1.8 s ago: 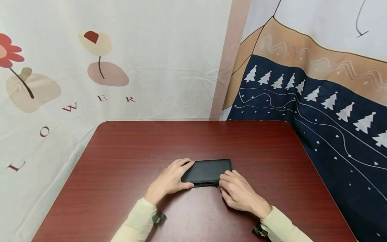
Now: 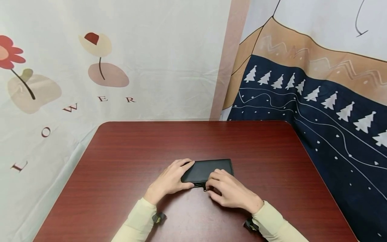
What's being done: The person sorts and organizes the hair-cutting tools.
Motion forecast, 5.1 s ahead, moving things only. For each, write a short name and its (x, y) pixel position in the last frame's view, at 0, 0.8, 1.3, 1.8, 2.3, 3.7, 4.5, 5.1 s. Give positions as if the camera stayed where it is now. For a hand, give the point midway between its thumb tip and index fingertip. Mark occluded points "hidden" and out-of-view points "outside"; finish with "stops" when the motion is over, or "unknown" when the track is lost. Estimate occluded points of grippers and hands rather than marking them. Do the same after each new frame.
right hand: (202, 191) (209, 171) stops

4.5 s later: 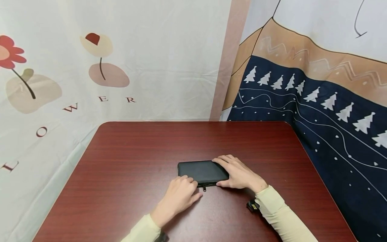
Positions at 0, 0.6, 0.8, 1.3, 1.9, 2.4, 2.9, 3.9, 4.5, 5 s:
left hand: (191, 193) (190, 189) (188, 190) (188, 189) (195, 189) (195, 188) (192, 190) (173, 191) (170, 191) (166, 187)

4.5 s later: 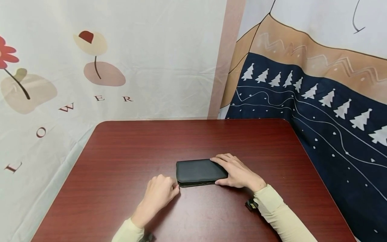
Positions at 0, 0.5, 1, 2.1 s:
left hand: (168, 190) (164, 186) (162, 176) (166, 167)

